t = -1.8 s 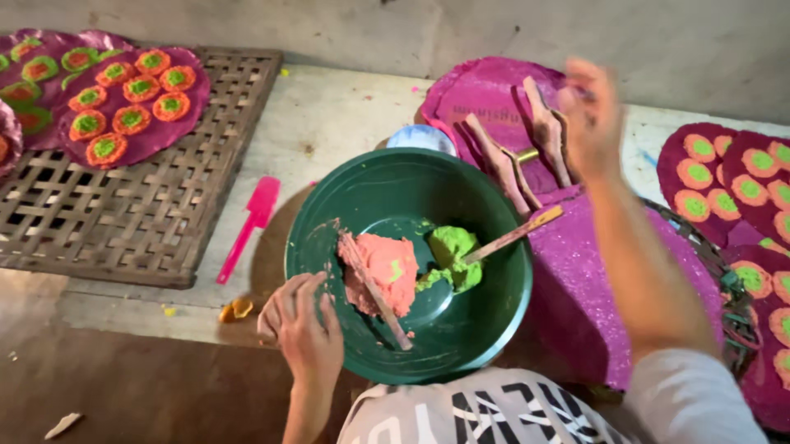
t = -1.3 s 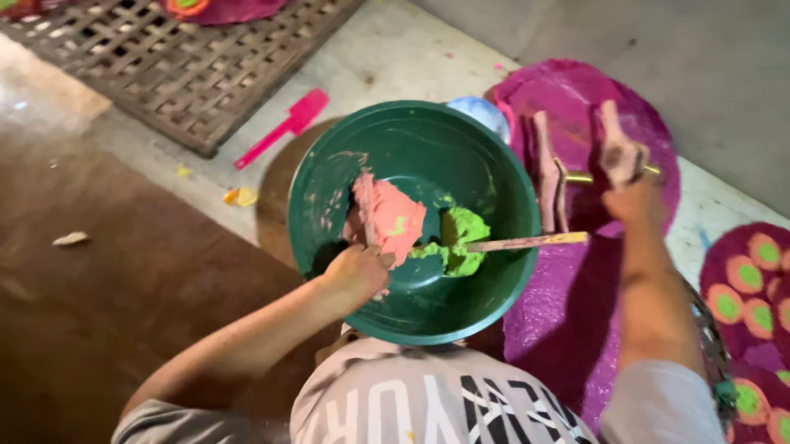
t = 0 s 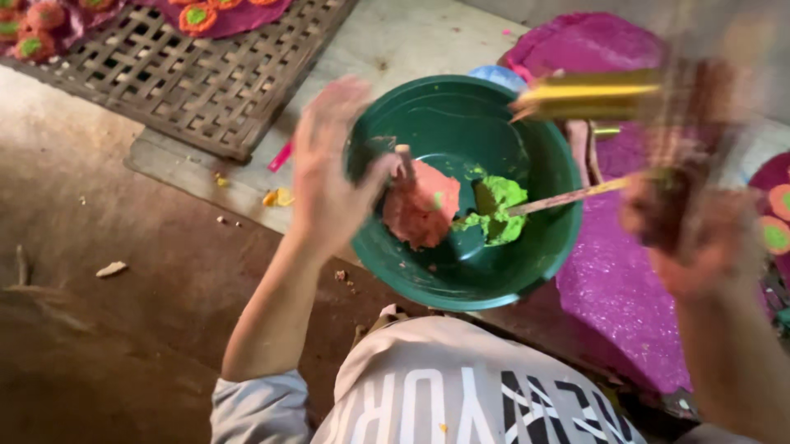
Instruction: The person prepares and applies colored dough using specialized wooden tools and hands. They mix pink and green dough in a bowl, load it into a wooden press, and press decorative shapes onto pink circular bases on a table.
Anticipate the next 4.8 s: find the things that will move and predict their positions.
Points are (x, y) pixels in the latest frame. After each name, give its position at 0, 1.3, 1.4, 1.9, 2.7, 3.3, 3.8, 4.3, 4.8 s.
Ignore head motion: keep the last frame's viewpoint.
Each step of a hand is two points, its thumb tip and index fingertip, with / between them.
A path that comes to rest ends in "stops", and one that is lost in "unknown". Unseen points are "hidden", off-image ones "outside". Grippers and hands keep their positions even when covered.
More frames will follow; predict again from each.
wooden dough press with brass nozzle: (691, 105) outside outside outside outside outside (732, 330) (702, 319) (684, 307)
thin orange plastic ring mold: hidden hidden hidden (616, 354) (694, 357) (652, 338) (670, 343) (689, 348) (689, 348)
round woven tray lined with a purple sheet: (642, 277) (642, 277) (642, 277) (642, 277) (700, 351) (741, 355) stops
left hand: (384, 165)/(361, 99) (522, 350)/(538, 341) (526, 341)/(541, 318) (627, 395)/(631, 389) outside (647, 316)/(635, 300) (665, 249)/(673, 260) (625, 248)/(631, 266) (619, 232)/(620, 251)
right hand: (723, 198)/(657, 186) outside outside outside outside outside outside/(786, 396) (758, 334)/(782, 383) (747, 326)/(727, 342)

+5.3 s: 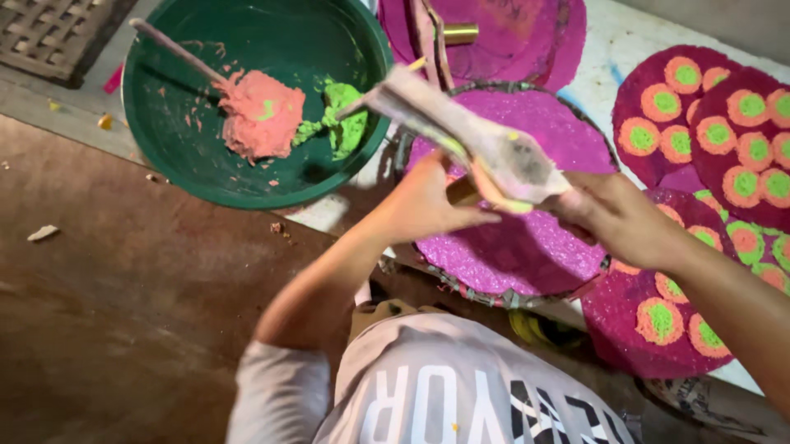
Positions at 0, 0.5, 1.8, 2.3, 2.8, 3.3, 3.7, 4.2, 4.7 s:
wooden dough press with brass nozzle: (506, 166) (507, 392) (264, 217) (277, 222) (348, 201) (402, 191) (281, 160) (86, 55) (130, 81)
pink-stained wooden dough stick: (180, 53) (180, 53) (180, 53) (180, 53) (180, 53) (180, 53) (180, 53) (255, 73) (244, 61)
thin orange plastic ring mold: hidden hidden (483, 189) (526, 153) stops
lump of pink dough: (262, 116) (262, 116) (262, 116) (262, 116) (262, 116) (262, 116) (262, 116) (262, 116) (215, 103)
small ring of pressed pink dough: (441, 211) (441, 211) (441, 211) (464, 223) (471, 183) (408, 165) hidden hidden hidden
left hand: (468, 184)/(475, 159) (456, 390)/(480, 367) (269, 260)/(277, 248) (283, 264)/(287, 240) (373, 228)/(376, 200) (387, 175)/(396, 156) (310, 172)/(289, 144) (130, 67)/(118, 64) (165, 89)/(156, 77)
right hand: (558, 199)/(561, 213) outside/(573, 371) (431, 211)/(500, 150) (459, 215)/(463, 205) (467, 198)/(468, 166) (437, 174)/(401, 150) (366, 94)/(329, 74) (271, 87)/(282, 94) (279, 71)/(286, 71)

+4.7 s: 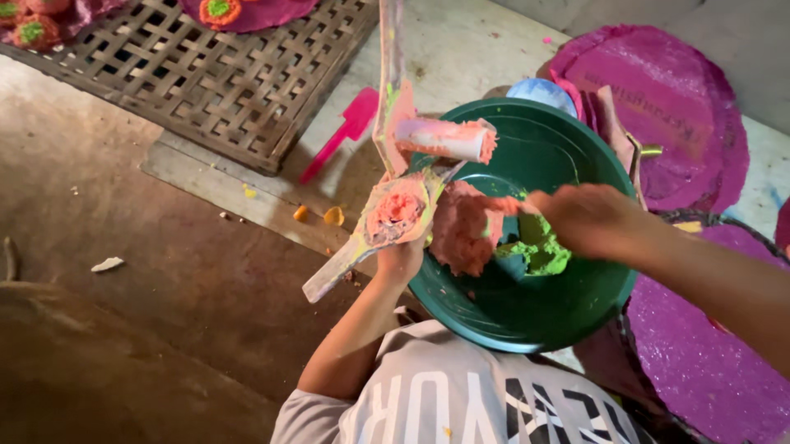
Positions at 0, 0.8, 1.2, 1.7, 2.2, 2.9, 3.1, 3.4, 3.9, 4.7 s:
wooden dough press with brass nozzle: (397, 197) (391, 201) (399, 190) (465, 211) (452, 213) (460, 195) (453, 201) (451, 187) (450, 204) (431, 141)
pink-stained wooden dough stick: (525, 207) (494, 260) (476, 262) (602, 263) (552, 274) (534, 236) (515, 246) (526, 228) (568, 254) (503, 255)
lump of pink dough: (467, 228) (457, 239) (465, 226) (488, 266) stops
left hand: (430, 211)/(421, 197) (423, 218)/(414, 200) (428, 206)/(417, 188) (483, 251)/(478, 171) (467, 263)/(466, 226) (469, 225)/(466, 153) (466, 223)/(458, 161) (448, 199)/(453, 149) (477, 233)/(477, 155) (465, 170)/(447, 126)
right hand: (550, 219)/(543, 212) (516, 271)/(487, 260) (497, 279)/(478, 252) (635, 272)/(599, 254) (606, 307)/(574, 272) (596, 273)/(572, 246) (551, 277)/(538, 252) (578, 267)/(571, 250) (622, 284)/(608, 252) (522, 281)/(514, 252)

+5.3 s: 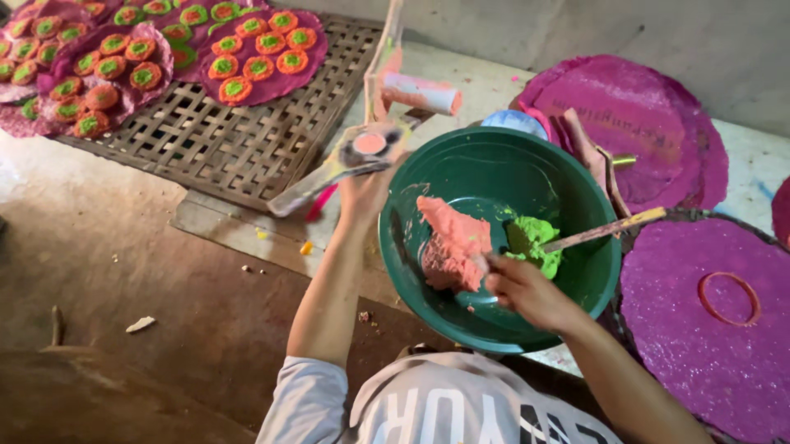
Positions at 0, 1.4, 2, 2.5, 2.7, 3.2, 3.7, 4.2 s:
wooden dough press with brass nozzle: (373, 136) outside outside (789, 340) (773, 312) (685, 276) (706, 273) (728, 320)
pink-stained wooden dough stick: (481, 263) (392, 254) stops
thin orange plastic ring mold: (728, 298) (754, 310) (662, 331) (656, 314) (654, 307) stops
lump of pink dough: (453, 247) (425, 226) stops
left hand: (401, 152)/(390, 136) (736, 299)/(734, 261) (645, 306)/(627, 279) (670, 273)/(723, 219) (652, 249)/(687, 217) (569, 206)/(595, 203) (592, 199)/(619, 199) (611, 232)/(649, 231)
right hand: (484, 274)/(471, 259) outside outside outside/(789, 389) outside (769, 296)/(726, 326) (770, 295)/(754, 321) outside/(789, 386)

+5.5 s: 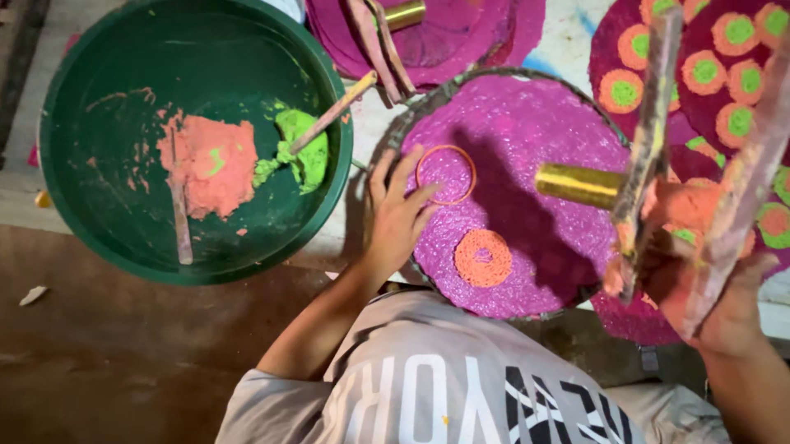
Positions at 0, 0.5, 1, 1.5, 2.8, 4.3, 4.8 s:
wooden dough press with brass nozzle: (679, 203) (522, 219) (487, 167) (497, 157) (663, 169) (509, 133) (691, 157)
thin orange plastic ring mold: (446, 175) (455, 203) (455, 203) (455, 203) (475, 165) (491, 166) (479, 161)
left hand: (427, 206)/(434, 189) (396, 144)/(456, 108) (346, 88)/(375, 105) (365, 87)/(391, 99) (481, 191)/(476, 107) (412, 48)/(434, 73) (496, 186)/(458, 113)
right hand: (777, 256)/(644, 219) (604, 234)/(556, 262) (540, 173)/(561, 228) (543, 166)/(569, 208) (732, 209)/(642, 226) (561, 138)/(565, 171) (747, 216)/(662, 216)

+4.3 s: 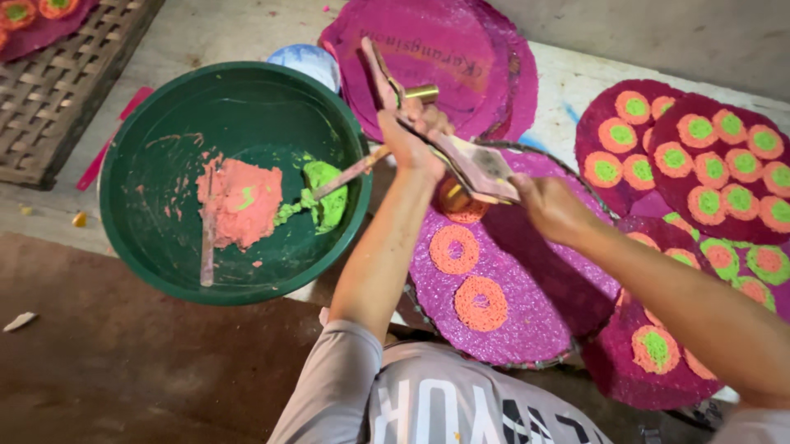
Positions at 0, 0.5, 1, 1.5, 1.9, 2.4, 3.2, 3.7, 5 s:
wooden dough press with brass nozzle: (475, 170) (626, 191) (715, 314) (474, 407) (316, 378) (111, 188) (106, 161) (103, 159) (161, 173)
pink-stained wooden dough stick: (209, 239) (209, 239) (209, 239) (209, 239) (209, 239) (227, 203) (249, 159) (267, 231) (190, 192)
thin orange plastic ring mold: (463, 200) (455, 198) (503, 163) stops
lump of pink dough: (241, 202) (241, 202) (241, 202) (241, 202) (241, 202) (241, 202) (241, 202) (209, 200) (200, 220)
left hand: (395, 100)/(412, 119) (468, 218)/(434, 154) (532, 203)/(521, 119) (468, 418)/(487, 399) (308, 363)/(340, 341) (87, 253)/(132, 229) (142, 172)/(127, 156) (139, 165)/(126, 149) (183, 192)/(181, 152)
right hand: (519, 175)/(528, 206) (673, 239)/(611, 244) (710, 364)/(657, 339) (518, 443)/(537, 362) (382, 415)/(412, 391) (238, 101)/(174, 96) (246, 151)/(251, 146) (257, 240)/(260, 239) (198, 211)/(175, 183)

